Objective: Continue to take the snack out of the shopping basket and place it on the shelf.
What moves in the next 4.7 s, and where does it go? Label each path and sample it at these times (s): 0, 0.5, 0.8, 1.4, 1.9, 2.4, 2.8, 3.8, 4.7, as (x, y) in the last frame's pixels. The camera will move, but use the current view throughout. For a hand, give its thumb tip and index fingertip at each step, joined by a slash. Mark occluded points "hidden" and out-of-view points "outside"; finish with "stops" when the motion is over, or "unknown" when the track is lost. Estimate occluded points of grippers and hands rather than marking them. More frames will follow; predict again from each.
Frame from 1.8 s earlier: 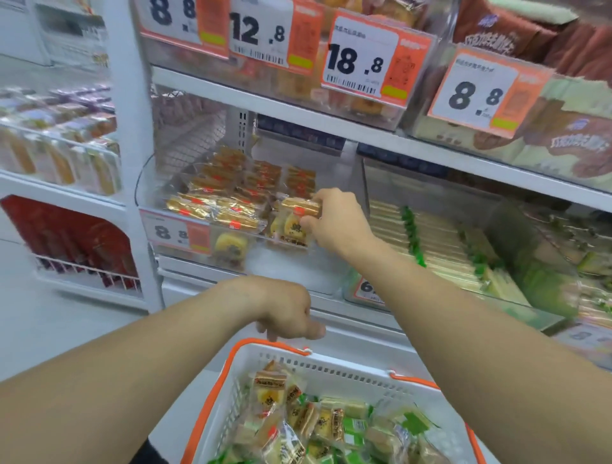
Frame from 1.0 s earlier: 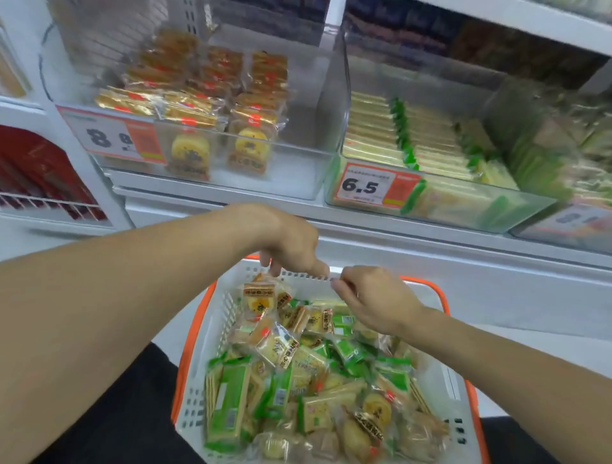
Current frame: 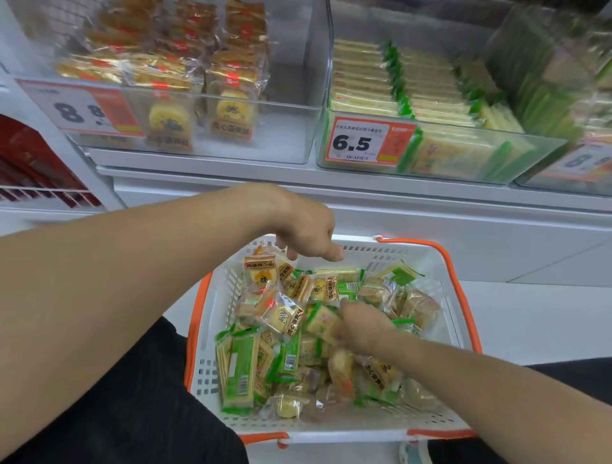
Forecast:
green-edged soda cracker packet: (325, 325) (389, 234) (412, 198) (476, 124) (501, 41) (375, 4) (351, 15) (362, 18) (362, 18)
left hand: (347, 251)/(322, 246) (355, 232)/(338, 203) (365, 203)/(363, 189) (396, 131)/(386, 124) (333, 107)/(343, 92) (341, 102)/(342, 79) (334, 99)/(336, 86) (355, 165)/(354, 175) (352, 264)/(333, 259)
right hand: (342, 326)/(344, 310) (369, 234)/(375, 228) (416, 161)/(396, 183) (435, 181)/(440, 118) (485, 87)/(510, 43) (387, 29)/outside (364, 31)/outside (428, 71)/(408, 69) (371, 360)/(379, 352)

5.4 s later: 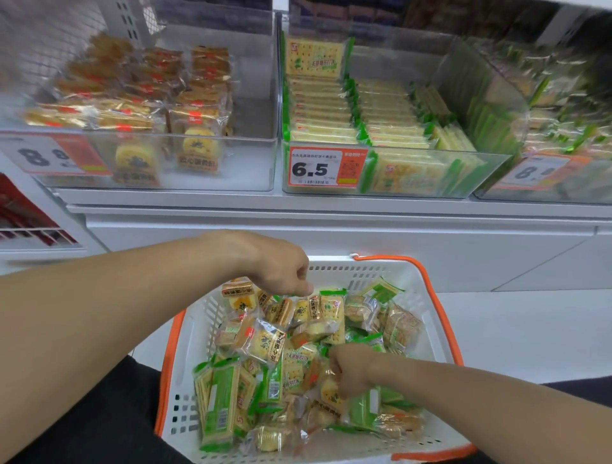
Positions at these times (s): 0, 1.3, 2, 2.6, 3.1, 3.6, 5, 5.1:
gold-topped egg yolk pastry packet: (327, 387) (329, 155) (205, 70) (196, 153) (199, 157) stops
green-edged soda cracker packet: (222, 402) (222, 402) (222, 402) (222, 402) (222, 402) (222, 402) (237, 342) (257, 308)
left hand: (317, 288)/(301, 283) (328, 146)/(320, 168) (134, 116)/(131, 128) (142, 122)/(135, 127) (248, 230)/(245, 243) (277, 267)/(267, 280) (279, 275)/(268, 283) (289, 271)/(273, 276)
right hand: (345, 391)/(343, 378) (367, 149)/(352, 139) (213, 93)/(230, 76) (194, 120)/(219, 137) (264, 208)/(268, 213) (281, 390)/(301, 385) (257, 353)/(265, 344) (282, 312)/(283, 305)

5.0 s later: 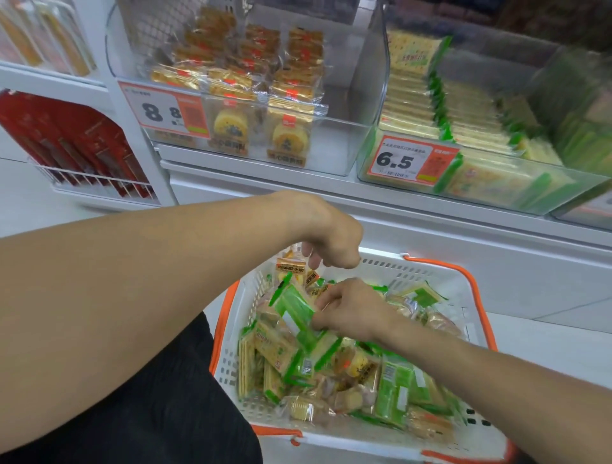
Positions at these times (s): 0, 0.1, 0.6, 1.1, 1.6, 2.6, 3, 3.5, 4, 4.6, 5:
green-edged soda cracker packet: (297, 311) (326, 283) (417, 193) (440, 191) (460, 128) (411, 62) (416, 56) stops
green-edged soda cracker packet: (277, 349) (277, 349) (277, 349) (277, 349) (277, 349) (277, 349) (277, 349) (277, 349) (269, 348) (355, 315) (391, 262)
left hand: (347, 257)/(332, 263) (357, 255)/(337, 257) (402, 173)/(406, 196) (422, 187)/(412, 188) (411, 112)/(402, 107) (378, 126)/(377, 138) (379, 193)/(372, 202) (365, 222)/(351, 227) (367, 233)/(353, 232) (370, 264)/(368, 255) (405, 259)/(400, 249)
right hand: (312, 326)/(319, 319) (346, 291)/(348, 286) (454, 195)/(452, 186) (510, 179)/(535, 138) (474, 146)/(488, 115) (425, 59)/(444, 22) (422, 130)/(426, 122) (292, 337)/(297, 338) (274, 361)/(291, 359) (374, 294)/(361, 291) (423, 218)/(409, 230)

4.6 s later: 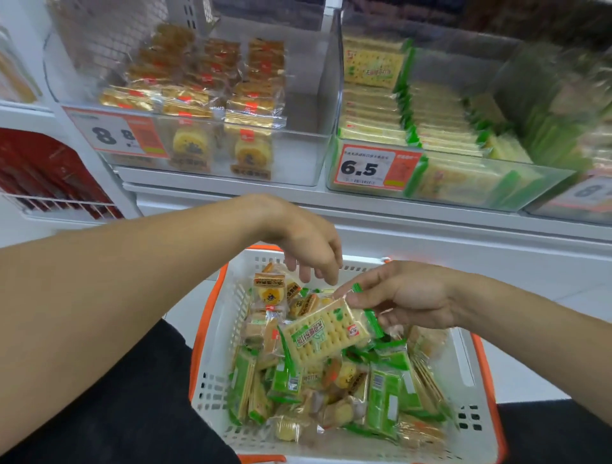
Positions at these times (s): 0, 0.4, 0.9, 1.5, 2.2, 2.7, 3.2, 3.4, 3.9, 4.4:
green-edged soda cracker packet: (328, 331) (360, 275) (391, 204) (401, 177) (407, 89) (377, 64) (371, 70) (374, 66) stops
left hand: (340, 277)/(341, 266) (375, 269)/(371, 259) (393, 200)/(393, 196) (364, 187)/(363, 172) (342, 155)/(338, 141) (343, 154)/(334, 138) (342, 154)/(334, 142) (344, 157)/(334, 164) (339, 256)/(314, 264) (342, 272)/(326, 276)
right hand: (346, 308)/(334, 305) (389, 227)/(378, 239) (425, 241)/(409, 231) (434, 187)/(453, 154) (419, 87)/(432, 63) (395, 63)/(401, 48) (388, 73)/(396, 46) (395, 65)/(405, 47) (348, 284)/(353, 284) (341, 341)/(345, 326)

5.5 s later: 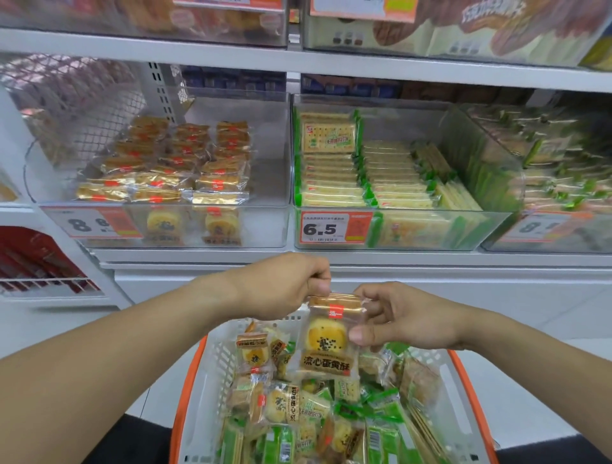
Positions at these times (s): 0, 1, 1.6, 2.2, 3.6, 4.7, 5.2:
gold-topped egg yolk pastry packet: (221, 221) (221, 221) (215, 184) (217, 179) (213, 188) stops
gold-topped egg yolk pastry packet: (329, 336) (245, 166) (228, 207) (221, 221) (214, 215) stops
gold-topped egg yolk pastry packet: (277, 404) hidden hidden hidden (281, 404) (275, 365) (229, 305)
left hand: (330, 283)/(320, 294) (210, 201)/(197, 200) (209, 189)/(207, 187) (213, 183)/(210, 183) (277, 385)/(268, 391) (272, 336)/(247, 349) (235, 275)/(223, 279)
right hand: (348, 337)/(346, 319) (253, 179)/(256, 149) (217, 193)/(231, 199) (197, 217)/(239, 200) (292, 420)/(300, 379) (260, 377)/(291, 358) (237, 349)/(259, 331)

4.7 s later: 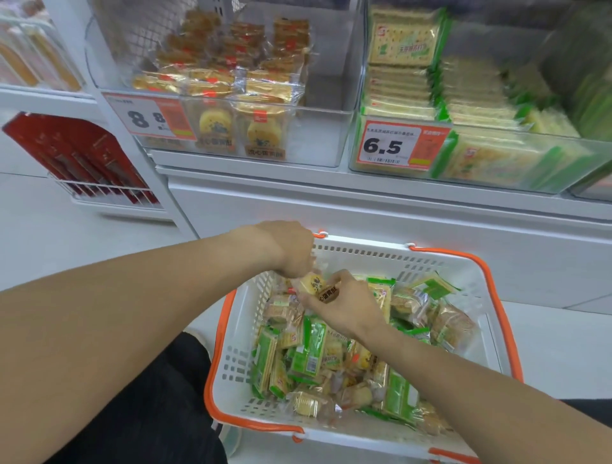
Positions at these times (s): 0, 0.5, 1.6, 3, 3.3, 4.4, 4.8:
gold-topped egg yolk pastry packet: (315, 284) (278, 216) (323, 68) (327, 49) stops
green-edged soda cracker packet: (309, 349) (309, 349) (309, 349) (309, 349) (309, 349) (308, 329) (380, 253)
left hand: (316, 255)/(291, 262) (286, 186)/(275, 189) (294, 82)/(282, 35) (291, 123)/(294, 84) (314, 124)/(326, 134) (308, 213)/(294, 218) (344, 222)/(341, 213)
right hand: (300, 291)/(329, 282) (284, 256)/(305, 245) (329, 83)/(327, 46) (337, 20)/(329, 5) (338, 113)/(332, 108) (308, 346)/(333, 328) (391, 245)/(373, 266)

